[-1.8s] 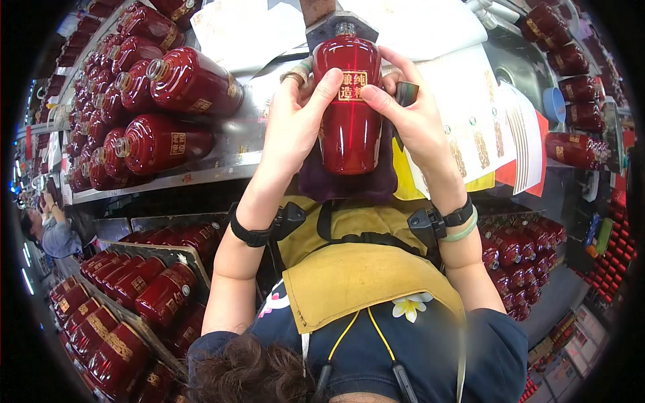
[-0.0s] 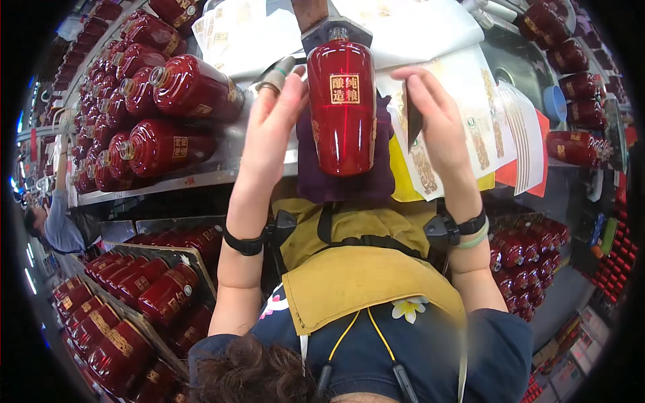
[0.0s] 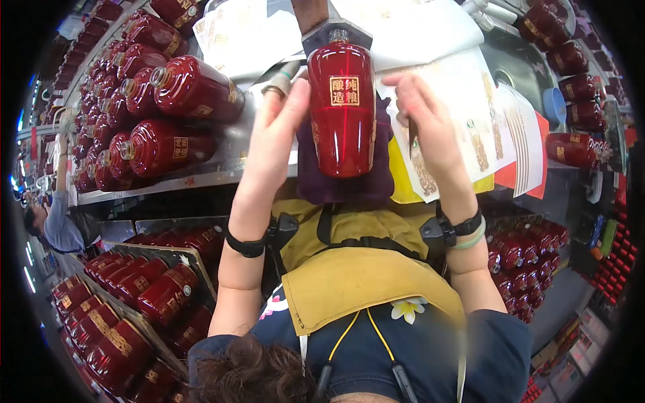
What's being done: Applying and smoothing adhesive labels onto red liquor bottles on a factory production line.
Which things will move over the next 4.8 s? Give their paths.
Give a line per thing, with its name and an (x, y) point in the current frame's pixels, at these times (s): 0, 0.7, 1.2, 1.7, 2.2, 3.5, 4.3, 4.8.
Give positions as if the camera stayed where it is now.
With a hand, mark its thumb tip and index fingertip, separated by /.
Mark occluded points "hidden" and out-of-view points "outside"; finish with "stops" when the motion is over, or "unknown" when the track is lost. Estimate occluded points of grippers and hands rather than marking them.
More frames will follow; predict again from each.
dark green squeegee card: (412, 123) (393, 102) (409, 87) (392, 89) stops
left hand: (300, 81)/(302, 67) (346, 101)/(321, 69) (323, 88)/(314, 65) (340, 90)/(318, 62) (338, 89)/(319, 62) (339, 87)/(320, 62) (334, 87)/(319, 64) (320, 74)/(317, 61)
right hand: (397, 84)/(385, 86) (357, 98)/(372, 100) (377, 75)/(381, 82) (353, 83)/(369, 88) (352, 86)/(368, 86) (349, 85)/(365, 84) (349, 85)/(366, 81) (354, 90)/(369, 82)

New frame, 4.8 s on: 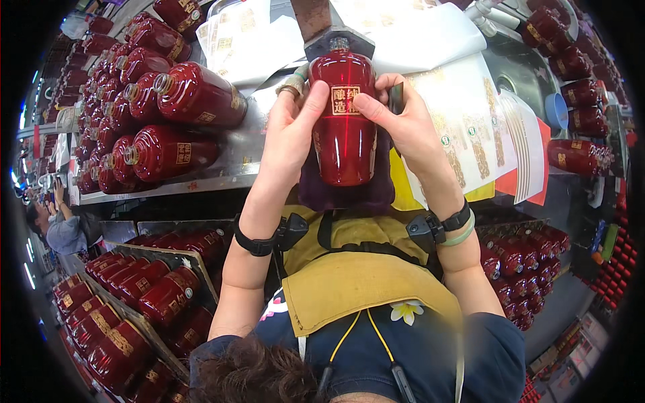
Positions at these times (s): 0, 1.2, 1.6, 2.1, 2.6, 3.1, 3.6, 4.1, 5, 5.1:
left hand: (321, 83)/(318, 68) (335, 109)/(337, 73) (342, 88)/(350, 48) (338, 95)/(306, 59) (343, 87)/(315, 59) (350, 91)/(319, 55) (349, 82)/(326, 52) (344, 85)/(320, 54) (332, 87)/(314, 60) (332, 88)/(316, 60)
right hand: (354, 99)/(370, 90) (370, 84)/(372, 92) (354, 85)/(368, 85) (352, 89)/(370, 83) (353, 84)/(369, 87) (350, 104)/(371, 88) (354, 95)/(372, 90) (354, 94)/(368, 85) (349, 100)/(370, 82) (349, 100)/(369, 81)

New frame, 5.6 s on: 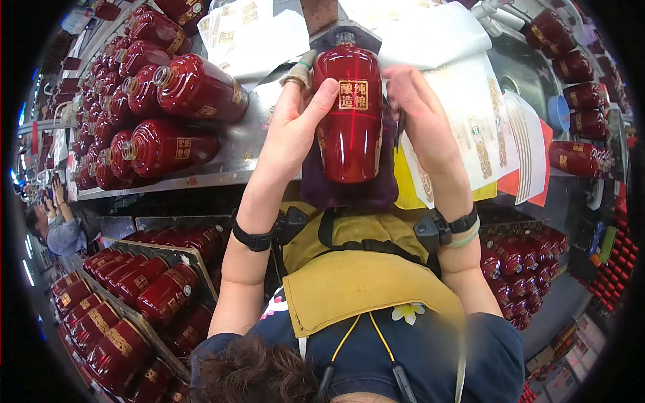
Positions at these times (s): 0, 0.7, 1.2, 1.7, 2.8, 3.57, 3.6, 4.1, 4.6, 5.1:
dark green squeegee card: (400, 119) (378, 148) (384, 141) (399, 100) (402, 86) (378, 72) (396, 54) (394, 43) (391, 31) (358, 150)
left hand: (335, 82)/(318, 55) (342, 90)/(322, 59) (338, 85)/(319, 54) (342, 80)/(319, 55) (325, 84)/(319, 58) (268, 84)/(302, 70) (269, 84)/(305, 71) (267, 98)/(301, 81) (329, 85)/(315, 62) (302, 78)/(319, 80)
right hand: (374, 86)/(377, 80) (367, 128)/(375, 119) (379, 120)/(381, 106) (361, 97)/(377, 95) (408, 70)/(396, 52) (384, 92)/(374, 82) (390, 59)/(383, 45) (342, 89)/(332, 80) (391, 42)/(391, 27) (378, 148)/(367, 137)

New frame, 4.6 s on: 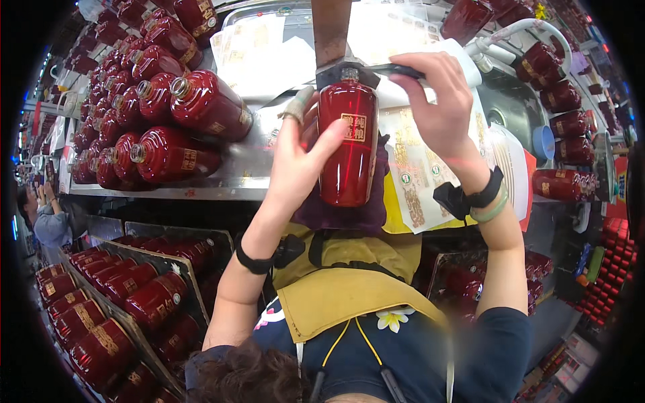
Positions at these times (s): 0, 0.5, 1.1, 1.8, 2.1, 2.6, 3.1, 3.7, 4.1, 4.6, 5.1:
red liquor bottle: (348, 141) (348, 140) (237, 152) (211, 158) stops
red liquor bottle: (467, 19) (467, 19) (467, 19) (466, 19) (466, 18) (430, 90) (351, 166) (348, 139) (349, 133) (352, 133) (353, 125)
dark green squeegee card: (391, 71) (353, 176) (426, 103) hidden hidden hidden hidden (421, 68) (379, 44) hidden hidden
left hand: (332, 115)/(319, 92) (308, 107)/(321, 109) (274, 163)/(216, 125) (240, 149)/(178, 153) (250, 163)/(172, 180) (424, 168)/(360, 53) (356, 133)/(342, 121) (367, 148)/(341, 113) (368, 149)/(339, 115) (367, 153)/(336, 115) (369, 181)/(339, 117)
right hand: (389, 80)/(392, 67) (371, 175)/(362, 165) (435, 99)/(433, 84) (486, 3)/outside outside (467, 35)/(486, 37) (370, 126)/(364, 111) (402, 65)/(404, 67) (369, 47)/(360, 38) (354, 29)/(354, 28) (494, 89)/(496, 88)

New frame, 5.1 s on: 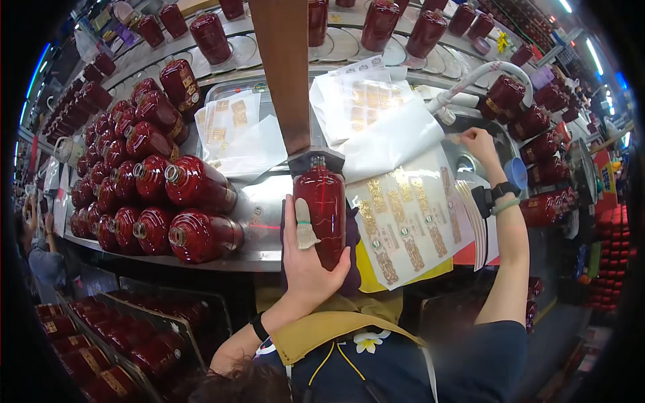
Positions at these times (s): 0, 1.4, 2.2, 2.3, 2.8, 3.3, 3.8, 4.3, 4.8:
red liquor bottle: (321, 214) (315, 230) (316, 224) stops
dark green squeegee card: hidden (344, 167) (359, 178) (358, 179) (366, 204) (389, 126) (392, 109) (394, 95) (395, 82)
white cover paper sheet: (393, 141) (393, 141) (393, 141) (393, 141) (393, 141) (393, 141) (390, 144) (383, 137) (382, 116)
left hand: (343, 251)/(311, 201) (327, 217)/(307, 183) unknown
right hand: (461, 137)/(463, 135) (322, 175)/(317, 162) (321, 181)/(327, 170) (320, 182)/(326, 170) (337, 195)/(341, 171) (361, 128)/(365, 115) (353, 149)/(360, 124) (363, 129)/(364, 121) (381, 88)/(386, 84)

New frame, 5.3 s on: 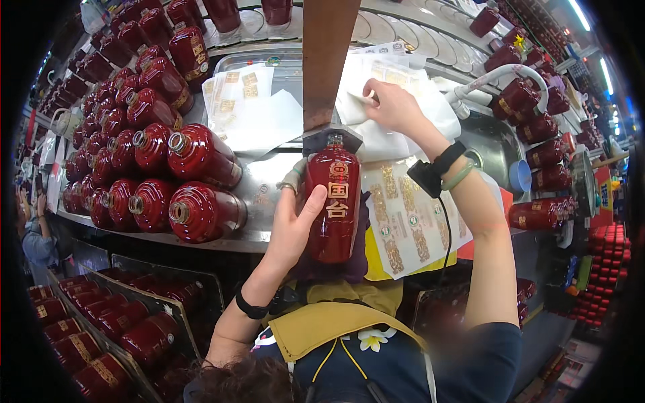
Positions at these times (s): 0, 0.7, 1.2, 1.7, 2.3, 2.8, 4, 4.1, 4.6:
dark green squeegee card: (404, 97) (379, 160) (379, 162) (378, 167) (373, 148) (352, 156) (373, 197) stops
left hand: (320, 187)/(312, 163) (336, 195)/(320, 165) (336, 191)/(317, 160) (329, 165)/(319, 148) (339, 176)/(313, 149) (336, 178)/(315, 149) (341, 211)/(311, 164) (343, 212)/(315, 164) (329, 200)/(314, 164)
right hand: (371, 106)/(370, 93) (344, 158)/(345, 153) (345, 159)/(345, 154) (343, 167)/(344, 153) (379, 142)/(379, 123) (359, 145)/(345, 138) (343, 209)/(360, 160) stops

